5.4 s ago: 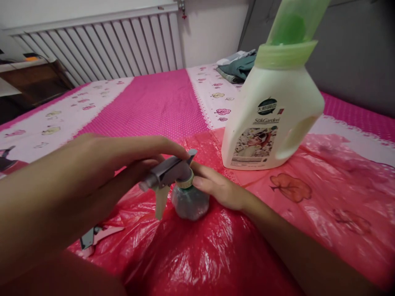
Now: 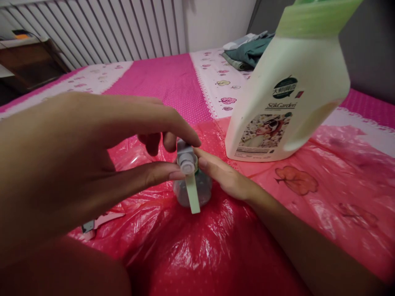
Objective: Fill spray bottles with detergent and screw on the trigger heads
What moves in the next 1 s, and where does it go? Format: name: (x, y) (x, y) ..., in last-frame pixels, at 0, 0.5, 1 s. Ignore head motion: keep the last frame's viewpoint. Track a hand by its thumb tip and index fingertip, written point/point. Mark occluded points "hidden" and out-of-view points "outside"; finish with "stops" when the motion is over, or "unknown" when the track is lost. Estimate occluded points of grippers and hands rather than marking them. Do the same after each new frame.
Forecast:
right hand: (192, 158)/(170, 165) (187, 160)/(166, 155) (185, 174)/(164, 156)

